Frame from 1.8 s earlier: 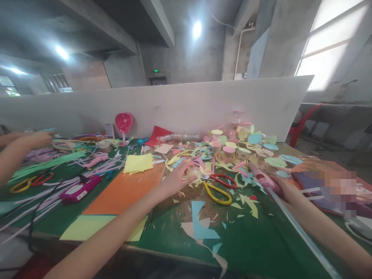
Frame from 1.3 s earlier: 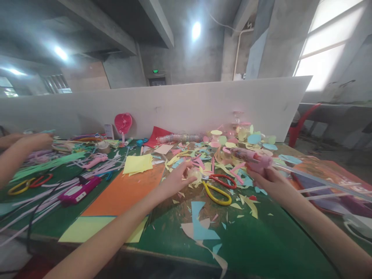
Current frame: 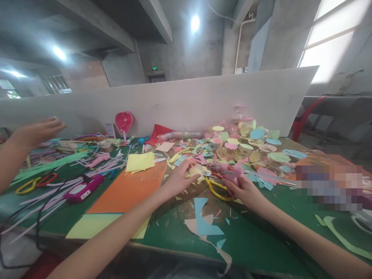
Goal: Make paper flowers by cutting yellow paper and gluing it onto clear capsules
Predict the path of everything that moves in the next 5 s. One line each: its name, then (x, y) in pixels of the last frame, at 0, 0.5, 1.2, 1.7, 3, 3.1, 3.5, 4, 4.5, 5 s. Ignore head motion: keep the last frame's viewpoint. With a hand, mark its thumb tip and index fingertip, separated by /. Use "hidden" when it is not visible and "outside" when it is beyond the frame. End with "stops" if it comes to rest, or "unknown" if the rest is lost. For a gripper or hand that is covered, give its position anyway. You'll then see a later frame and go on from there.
right hand: (221, 179)/(236, 191) (221, 179)/(236, 192) (220, 179)/(236, 191) (221, 179)/(237, 191) (221, 180)/(235, 194) (221, 180)/(235, 193) (222, 180)/(233, 192) (222, 180)/(234, 192) (223, 178)/(234, 193) (223, 178)/(229, 189)

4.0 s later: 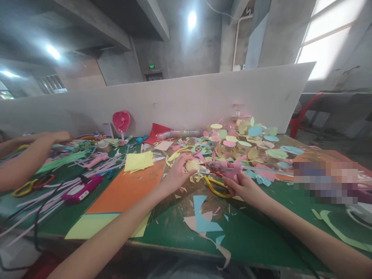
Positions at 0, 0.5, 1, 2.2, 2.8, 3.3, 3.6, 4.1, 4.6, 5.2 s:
pink hot glue gun: (229, 169) (229, 168) (230, 168) (229, 168) (229, 169) (228, 170) (229, 169) (232, 166) (242, 166) (259, 187)
clear capsule with yellow paper base: (192, 167) (192, 166) (195, 168) (193, 168) (193, 167) (193, 167) (193, 167) (193, 166) (192, 167) (193, 176)
left hand: (196, 170)/(194, 161) (195, 168)/(195, 160) (198, 173)/(197, 162) (196, 170)/(195, 162) (196, 170)/(196, 161) (196, 170)/(195, 162) (196, 169)/(195, 162) (196, 169)/(194, 162) (194, 169)/(193, 162) (193, 177)/(192, 174)
right hand: (221, 177)/(233, 189) (221, 175)/(232, 190) (222, 175)/(228, 186) (220, 177)/(232, 186) (220, 177)/(227, 185) (220, 177)/(228, 186) (220, 177)/(230, 186) (224, 172)/(230, 183) (231, 170)/(236, 171) (268, 190)/(262, 187)

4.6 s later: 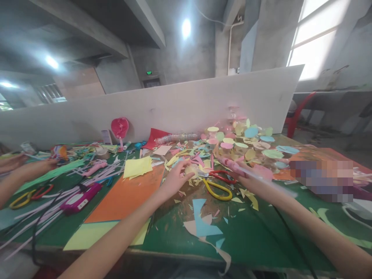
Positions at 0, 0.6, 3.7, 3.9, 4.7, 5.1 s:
pink hot glue gun: (239, 168) (258, 188) (261, 190) stops
clear capsule with yellow paper base: (191, 170) (192, 179) (188, 184) stops
clear plastic capsule: hidden hidden (173, 139) (187, 149) (192, 149) (197, 155)
left hand: (193, 173)/(192, 166) (192, 181)/(190, 178) (176, 142)/(174, 143) (190, 152)/(188, 152) (190, 147)/(190, 154) (193, 149)/(197, 159)
right hand: (229, 172)/(233, 173) (266, 190)/(260, 188) unknown

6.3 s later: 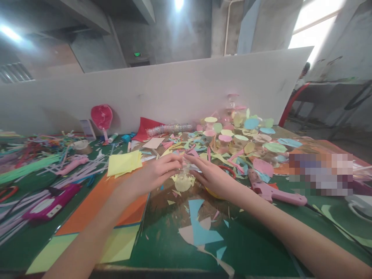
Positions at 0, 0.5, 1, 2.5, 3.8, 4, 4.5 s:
clear plastic capsule: (184, 164) (183, 167) (183, 169) stops
left hand: (176, 171)/(185, 173) (174, 173)/(184, 177) (174, 178)/(182, 181) (174, 179)/(183, 180) (175, 178)/(179, 174) (174, 178)/(179, 176) (172, 175)/(179, 176)
right hand: (192, 172)/(182, 157) (195, 174)/(183, 171) (199, 177)/(183, 176) (196, 178)/(181, 174) (192, 176)/(185, 173) (191, 176)/(187, 176) (194, 176)/(188, 176)

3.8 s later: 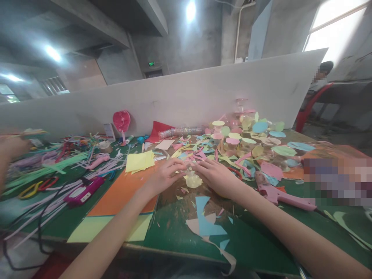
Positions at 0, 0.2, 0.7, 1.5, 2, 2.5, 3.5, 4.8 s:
clear capsule with yellow paper base: (193, 180) (193, 180) (193, 180) (193, 180) (193, 180) (193, 180) (193, 180) (186, 167)
clear plastic capsule: (191, 167) (191, 168) (191, 169) (192, 168) (192, 168) (193, 168) (191, 168) (199, 162)
left hand: (184, 174)/(187, 171) (183, 174)/(187, 173) (181, 172)/(187, 173) (186, 168)/(185, 174) (187, 168)/(185, 175) (188, 167)/(186, 175) (178, 156)/(177, 165) (193, 172)/(189, 161)
right hand: (199, 174)/(192, 171) (198, 174)/(194, 174) (201, 174)/(195, 174) (206, 172)/(195, 173) (207, 173)/(195, 173) (208, 173)/(195, 172) (209, 175)/(197, 176) (198, 171)/(202, 151)

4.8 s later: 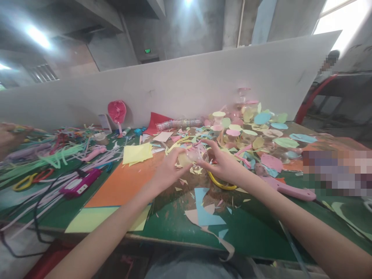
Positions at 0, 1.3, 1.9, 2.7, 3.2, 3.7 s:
clear capsule with yellow paper base: (185, 159) (184, 161) (185, 162) (181, 163) (180, 167) (180, 169)
clear plastic capsule: (198, 154) (197, 158) (198, 159) (195, 164) (195, 166) (195, 168)
right hand: (197, 162)/(201, 142) (199, 167)/(196, 145) (200, 169)/(196, 146) (194, 177)/(195, 154) (193, 184)/(193, 159) (194, 185)/(194, 160)

